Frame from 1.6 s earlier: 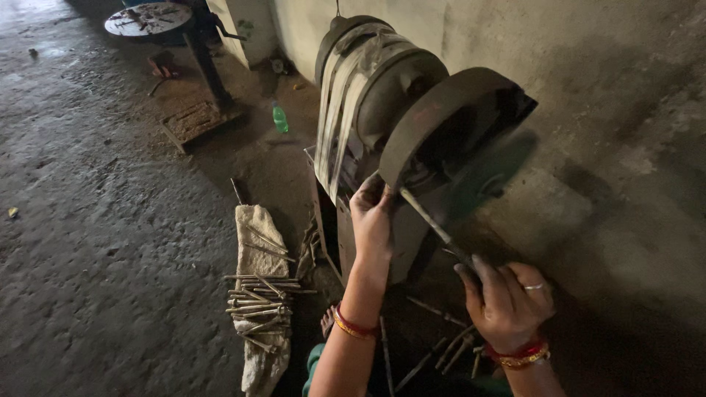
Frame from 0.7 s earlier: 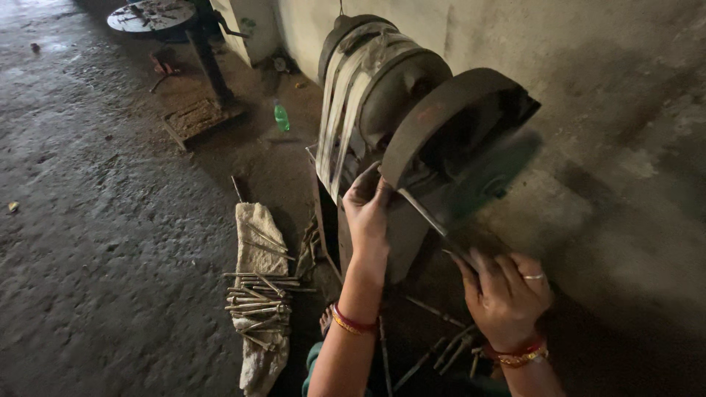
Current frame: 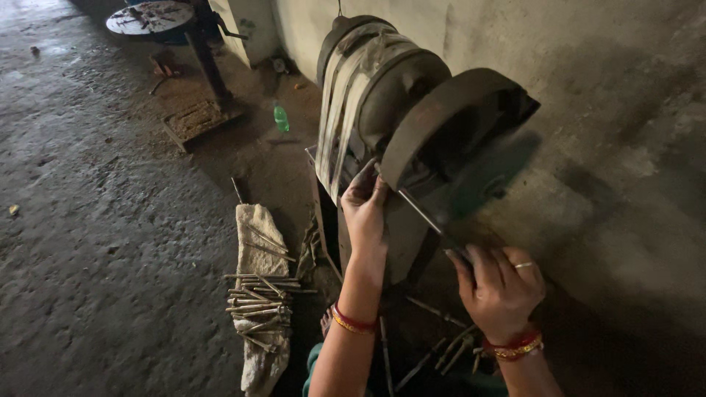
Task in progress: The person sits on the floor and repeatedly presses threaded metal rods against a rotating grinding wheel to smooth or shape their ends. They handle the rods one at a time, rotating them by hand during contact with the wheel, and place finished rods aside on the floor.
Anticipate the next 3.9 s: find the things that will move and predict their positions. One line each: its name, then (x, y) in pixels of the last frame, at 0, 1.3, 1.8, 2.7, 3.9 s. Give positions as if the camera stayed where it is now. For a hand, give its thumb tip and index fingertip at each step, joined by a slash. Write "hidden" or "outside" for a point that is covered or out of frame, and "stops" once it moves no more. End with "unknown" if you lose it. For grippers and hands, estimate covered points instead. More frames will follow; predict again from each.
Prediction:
threaded metal rod: (434, 225) (442, 230) (448, 238) (457, 245) (455, 241)
left hand: (384, 174)/(380, 160) (396, 185)/(394, 169) (410, 199)/(407, 188) (416, 202)/(413, 190) (410, 199)/(408, 186)
right hand: (451, 251)/(474, 246) (468, 260)/(486, 254) (487, 285)/(506, 277) (501, 289)/(518, 285) (497, 289)/(516, 282)

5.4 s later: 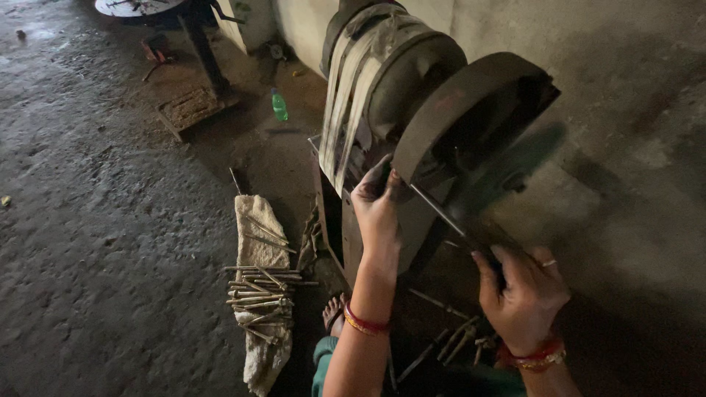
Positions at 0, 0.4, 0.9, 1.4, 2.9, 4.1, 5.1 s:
left hand: (397, 169)/(393, 156) (394, 169)/(388, 156) (396, 171)/(394, 158) (396, 172)/(393, 160) (393, 174)/(395, 160) (398, 176)/(400, 162) (406, 181)/(410, 165)
right hand: (479, 250)/(495, 248) (477, 245)/(493, 241) (475, 250)/(493, 246) (476, 249)/(497, 246) (475, 247)/(493, 245) (483, 251)/(497, 257) (490, 259)/(505, 265)

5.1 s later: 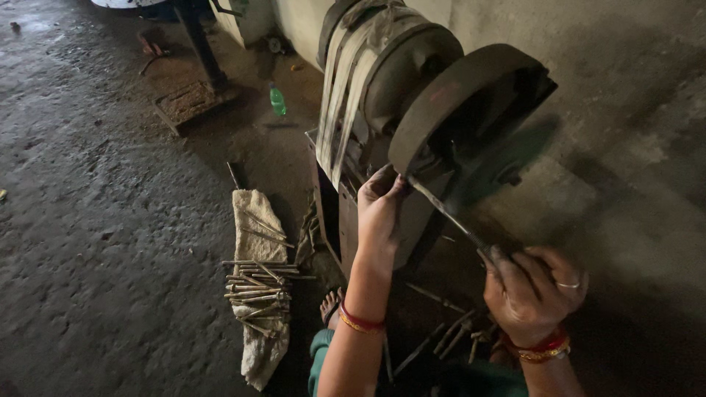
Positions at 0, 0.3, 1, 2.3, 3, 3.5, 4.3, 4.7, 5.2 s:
threaded metal rod: (447, 214) (445, 215) (457, 227) (459, 230) (448, 216) (455, 221) (449, 218) (458, 223) (449, 217)
left hand: (401, 174)/(405, 159) (402, 173)/(404, 157) (418, 188)/(420, 175) (416, 184)/(422, 172) (405, 171)/(407, 152) (417, 178)/(417, 161) (411, 173)/(412, 155) (420, 180)/(422, 169) (405, 171)/(406, 151)
right hand: (484, 250)/(499, 256) (480, 253)/(498, 259) (495, 274)/(511, 278) (496, 280)/(511, 290) (473, 255)/(491, 258) (487, 276)/(507, 275) (475, 264)/(495, 260) (491, 279)/(509, 279) (476, 261)/(494, 259)

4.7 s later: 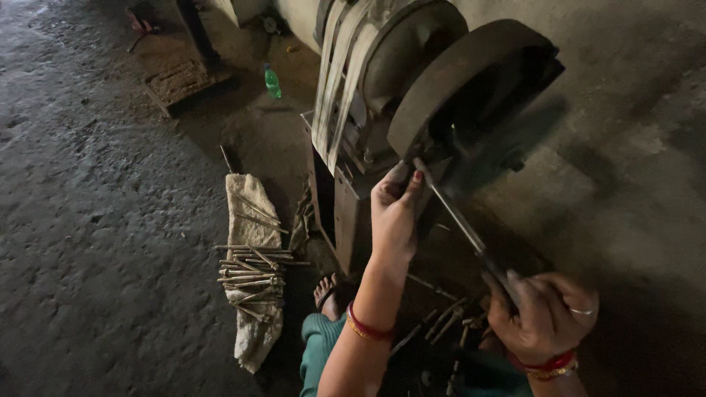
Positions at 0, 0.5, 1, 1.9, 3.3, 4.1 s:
left hand: (421, 173)/(423, 161) (406, 163)/(408, 141) (413, 167)/(417, 153) (406, 164)/(407, 142) (407, 174)/(412, 158) (406, 175)/(416, 162)
right hand: (493, 277)/(512, 277) (479, 259)/(497, 257) (493, 266)/(502, 272) (485, 253)/(490, 255) (503, 263)/(507, 269) (499, 270)/(498, 267)

